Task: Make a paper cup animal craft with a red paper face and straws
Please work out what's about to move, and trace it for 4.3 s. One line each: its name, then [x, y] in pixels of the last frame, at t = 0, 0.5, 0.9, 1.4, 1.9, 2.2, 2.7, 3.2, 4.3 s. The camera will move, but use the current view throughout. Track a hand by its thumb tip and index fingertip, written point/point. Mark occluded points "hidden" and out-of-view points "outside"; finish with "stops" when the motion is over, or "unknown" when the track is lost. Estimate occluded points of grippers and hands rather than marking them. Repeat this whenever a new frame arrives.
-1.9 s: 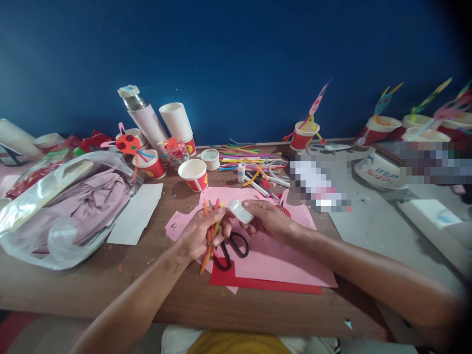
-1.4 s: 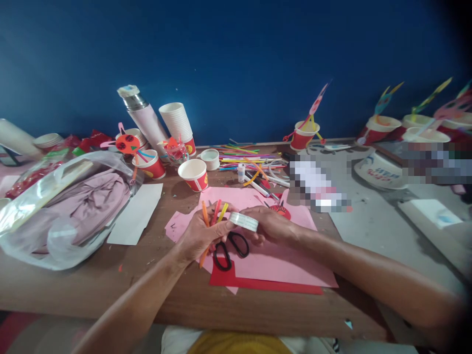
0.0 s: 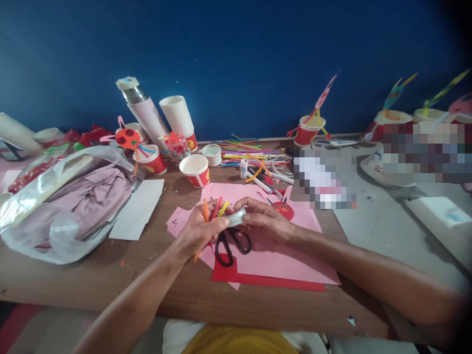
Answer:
bunch of orange, red and yellow straws: [212, 215] [213, 215] [213, 215] [213, 215] [218, 220] [220, 222] [210, 213] [213, 216] [210, 212]
left hand: [230, 219]/[230, 216] [232, 222]/[232, 218] [234, 219]/[232, 217] [234, 217]/[237, 212] [239, 223]/[242, 220] [241, 223]/[245, 220] [226, 217]/[231, 209] [228, 221]/[231, 217] [229, 218]/[228, 213]
right hand: [243, 218]/[236, 211] [242, 221]/[237, 213] [244, 219]/[238, 212] [248, 211]/[241, 211] [245, 214]/[243, 208] [247, 216]/[245, 209] [249, 206]/[243, 202] [248, 219]/[246, 216] [240, 226]/[237, 221]

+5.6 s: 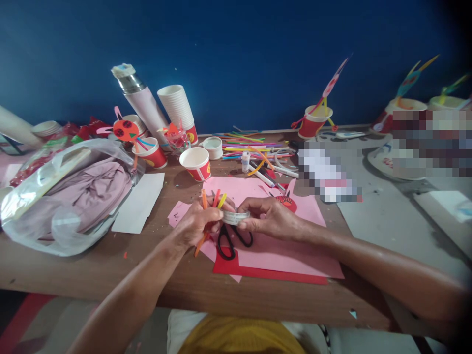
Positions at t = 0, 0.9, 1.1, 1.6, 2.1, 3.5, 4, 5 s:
clear tape roll: [236, 217] [236, 217] [235, 215] [241, 207] [240, 206] [241, 207] [241, 206] [238, 215]
left hand: [224, 215]/[230, 213] [228, 213]/[231, 212] [226, 213]/[230, 211] [233, 209]/[237, 198] [235, 210]/[235, 200] [240, 210]/[235, 204] [239, 209]/[235, 205] [233, 221]/[228, 218]
right hand: [239, 227]/[239, 222] [240, 224]/[239, 220] [241, 222]/[240, 220] [252, 214]/[246, 212] [249, 213]/[245, 209] [248, 215]/[246, 213] [246, 214]/[245, 212] [243, 222]/[240, 213]

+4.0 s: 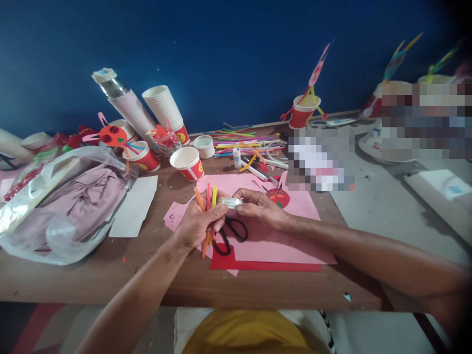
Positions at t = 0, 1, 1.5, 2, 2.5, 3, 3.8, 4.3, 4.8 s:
clear tape roll: [231, 203] [230, 211] [230, 214] [231, 214] [230, 214] [230, 213] [234, 209] [231, 212] [231, 210]
left hand: [228, 205]/[225, 202] [224, 217]/[220, 215] [227, 220]/[222, 216] [227, 220]/[224, 218] [228, 220]/[225, 218] [230, 217]/[222, 218] [234, 217]/[227, 212] [235, 218]/[229, 213] [233, 215]/[227, 212]
right hand: [236, 210]/[235, 208] [234, 218]/[232, 209] [233, 219]/[232, 208] [233, 218]/[233, 208] [233, 218]/[233, 209] [233, 216]/[233, 208] [240, 216]/[233, 204] [244, 214]/[233, 207] [242, 210]/[232, 203]

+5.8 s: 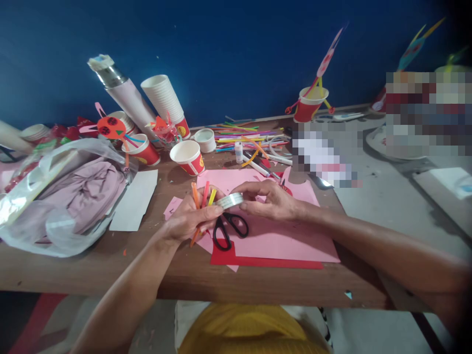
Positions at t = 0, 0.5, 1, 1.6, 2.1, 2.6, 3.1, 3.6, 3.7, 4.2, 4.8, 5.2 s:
clear tape roll: [230, 201] [227, 206] [231, 214] [231, 211] [229, 213] [230, 213] [230, 213] [231, 213] [231, 213] [230, 212] [235, 201] [233, 203]
left hand: [223, 209]/[222, 206] [217, 209]/[216, 207] [218, 217]/[217, 213] [224, 217]/[219, 212] [226, 220]/[217, 211] [225, 219]/[220, 212] [224, 221]/[221, 213] [222, 217]/[221, 212] [223, 216]/[222, 213] [222, 213]/[225, 210] [227, 205]/[230, 193] [226, 208]/[226, 196]
right hand: [242, 207]/[231, 199] [241, 212]/[228, 204] [242, 216]/[236, 212] [239, 218]/[237, 217] [231, 223]/[230, 213] [230, 223]/[234, 217] [230, 222]/[233, 216] [232, 223]/[235, 217] [232, 223]/[235, 217] [234, 219]/[237, 216] [246, 209]/[241, 206] [244, 208]/[237, 207]

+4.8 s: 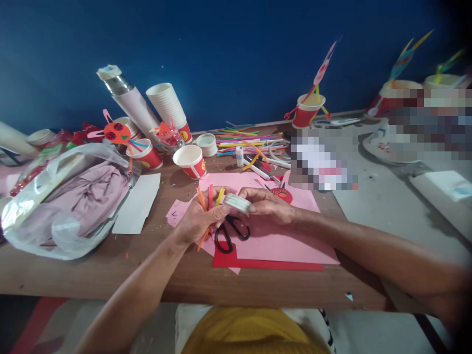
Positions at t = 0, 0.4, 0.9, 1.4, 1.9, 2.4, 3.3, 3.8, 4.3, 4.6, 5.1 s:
clear tape roll: [237, 204] [236, 206] [234, 208] [234, 205] [231, 204] [235, 206] [230, 203] [230, 199] [227, 194] [228, 197] [227, 193]
bunch of orange, red and yellow straws: [209, 204] [206, 205] [208, 207] [205, 205] [201, 201] [205, 203] [202, 200] [202, 199] [199, 196] [199, 193] [203, 189]
left hand: [230, 207]/[232, 195] [228, 210]/[228, 198] [231, 214]/[234, 204] [229, 212]/[229, 201] [221, 208]/[222, 198] [226, 211]/[227, 201] [225, 205]/[225, 192] [223, 201]/[225, 191] [223, 197]/[221, 192] [222, 193]/[221, 192] [222, 187]/[219, 193]
right hand: [248, 211]/[243, 208] [246, 211]/[239, 209] [243, 211]/[240, 210] [251, 213]/[241, 211] [244, 207]/[238, 208] [243, 208]/[240, 209] [240, 212]/[235, 207] [240, 204]/[234, 202] [235, 202]/[231, 194] [236, 199]/[231, 197] [233, 189]/[230, 193]

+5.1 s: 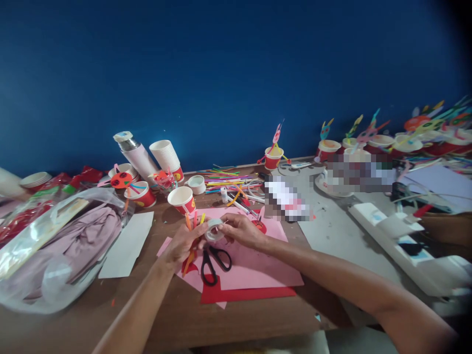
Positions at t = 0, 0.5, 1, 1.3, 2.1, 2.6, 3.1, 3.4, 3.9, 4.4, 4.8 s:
clear tape roll: [215, 230] [219, 239] [223, 233] [223, 232] [217, 231] [217, 229] [218, 227] [217, 230] [219, 236] stops
bunch of orange, red and yellow straws: [195, 228] [199, 235] [203, 227] [203, 227] [197, 231] [194, 232] [195, 231] [195, 231] [202, 233] stops
left hand: [210, 226]/[208, 230] [214, 236]/[214, 236] [221, 223]/[218, 231] [218, 223]/[216, 229] [214, 237]/[214, 232] [212, 233]/[215, 224] [215, 232]/[217, 223] [213, 236]/[218, 228] [213, 241]/[215, 235] [214, 241]/[215, 238] [212, 245]/[214, 242]
right hand: [219, 227]/[217, 230] [226, 236]/[222, 231] [230, 226]/[225, 227] [229, 227]/[226, 225] [225, 236]/[221, 226] [225, 234]/[222, 225] [226, 232]/[225, 225] [228, 235]/[225, 227] [228, 239]/[222, 232] stops

